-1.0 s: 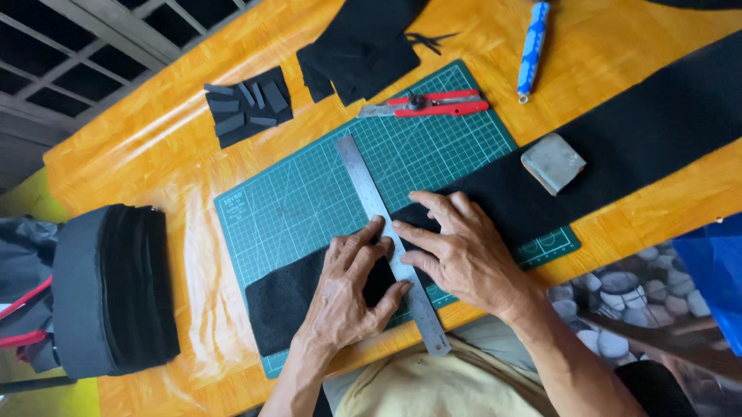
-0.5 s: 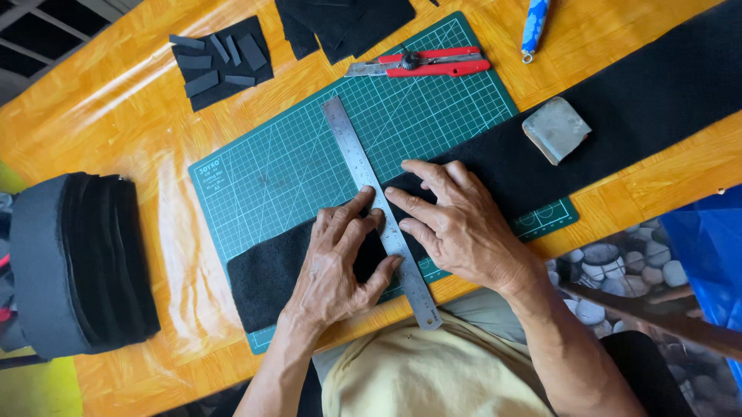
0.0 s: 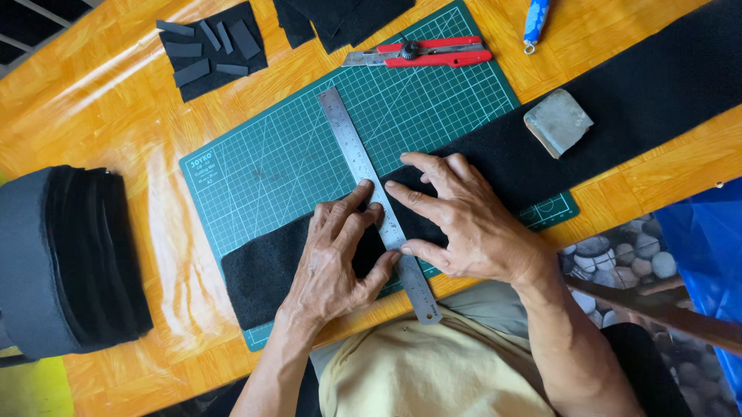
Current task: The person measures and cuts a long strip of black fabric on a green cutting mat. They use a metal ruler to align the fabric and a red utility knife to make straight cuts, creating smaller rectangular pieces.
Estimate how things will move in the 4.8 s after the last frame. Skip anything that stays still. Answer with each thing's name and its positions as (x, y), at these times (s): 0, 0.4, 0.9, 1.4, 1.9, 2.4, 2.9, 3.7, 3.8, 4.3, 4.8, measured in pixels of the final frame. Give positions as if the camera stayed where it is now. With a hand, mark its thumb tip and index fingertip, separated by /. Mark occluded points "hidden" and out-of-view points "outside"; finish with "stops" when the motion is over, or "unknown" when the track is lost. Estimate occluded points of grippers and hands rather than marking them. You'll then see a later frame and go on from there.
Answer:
left hand: (395, 254)/(379, 214) (394, 253)/(380, 214) (393, 255)/(378, 217) (394, 258)/(377, 216) (394, 256)/(378, 214) (397, 257)/(379, 215) (399, 262)/(379, 218) (400, 271)/(382, 230) (395, 268)/(378, 222) (403, 272)/(378, 223) (404, 269)/(380, 222)
right hand: (403, 248)/(388, 189) (431, 338)/(398, 218) (428, 335)/(398, 234) (429, 336)/(399, 234) (430, 340)/(398, 236) (425, 342)/(397, 237) (425, 342)/(400, 239) (410, 347)/(394, 256) (411, 333)/(392, 256) (416, 322)/(391, 259) (427, 339)/(398, 241)

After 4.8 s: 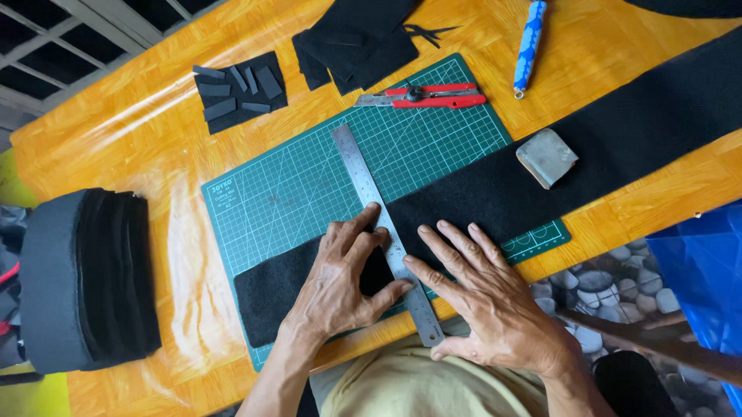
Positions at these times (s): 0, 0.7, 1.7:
red utility knife: (424, 96) (424, 96) (575, 162)
right hand: (430, 359)/(403, 258) (427, 258)/(424, 194) (570, 175)/(572, 127)

